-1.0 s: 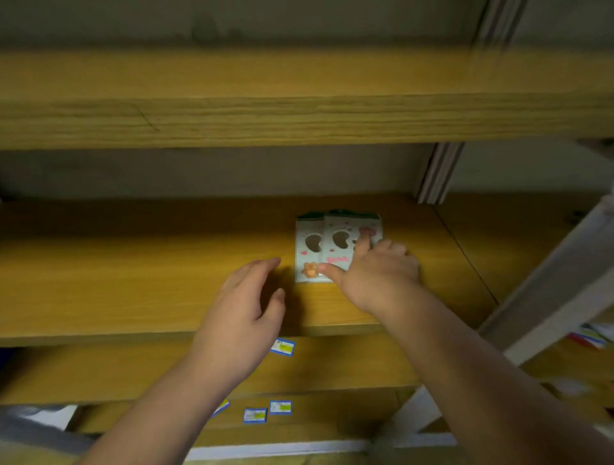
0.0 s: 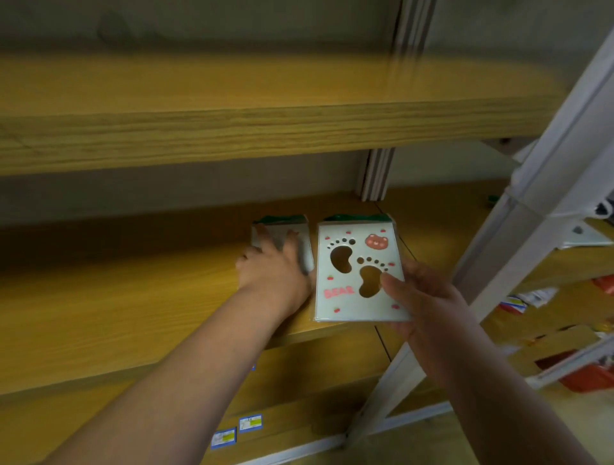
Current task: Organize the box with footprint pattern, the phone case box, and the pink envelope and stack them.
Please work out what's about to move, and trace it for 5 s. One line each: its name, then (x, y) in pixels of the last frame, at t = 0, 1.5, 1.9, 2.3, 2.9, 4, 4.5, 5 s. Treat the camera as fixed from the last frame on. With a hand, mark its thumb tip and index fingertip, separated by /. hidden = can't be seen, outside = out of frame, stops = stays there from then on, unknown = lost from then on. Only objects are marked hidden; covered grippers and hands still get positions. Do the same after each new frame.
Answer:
footprint package with pink BEAR lettering: (359, 268) (595, 464) outside outside outside (570, 211) (576, 208) (587, 204)
footprint package with heart and brown bear: (283, 247) (426, 429) outside outside (545, 214) hidden hidden hidden
left hand: (314, 267)/(290, 229) (388, 423)/(378, 394) outside outside (536, 209)/(520, 199) (579, 217)/(539, 196) (578, 202)/(548, 201) (574, 200)/(557, 195)
right hand: (382, 281)/(379, 265) outside/(610, 406) outside outside outside (599, 211)/(588, 190) (574, 212)/(566, 195) (586, 205)/(578, 196)

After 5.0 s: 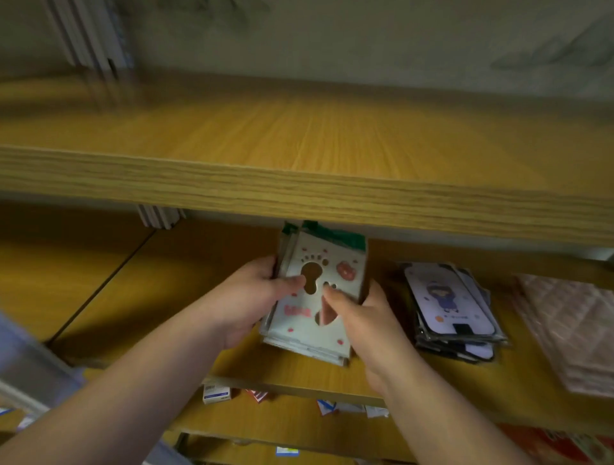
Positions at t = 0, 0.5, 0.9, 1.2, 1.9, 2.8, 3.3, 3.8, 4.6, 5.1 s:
footprint package with pink BEAR lettering: (321, 290) (318, 289) (301, 295) (299, 301) stops
stack of purple cartoon phone case packs: (449, 309) (449, 309) (449, 309) (449, 309) (454, 310) (472, 302) (437, 316) stops
stack of pink quilted envelopes: (574, 331) (574, 331) (574, 331) (574, 331) (574, 331) (574, 331) (574, 331) (595, 334) (538, 320) (577, 306)
left hand: (305, 280)/(306, 268) (304, 300)/(298, 257) (293, 292)/(281, 295) (302, 273)/(285, 251) (466, 302)/(446, 298) (466, 331)/(444, 276) (442, 305)/(415, 317) (584, 331)/(547, 283) (603, 320)/(576, 316) outside
right hand: (324, 291)/(336, 276) (325, 295)/(332, 267) (308, 285)/(312, 304) (345, 287)/(365, 273) (471, 314)/(460, 323) (470, 330)/(490, 294) (438, 302)/(444, 313) (587, 314)/(574, 313) outside outside

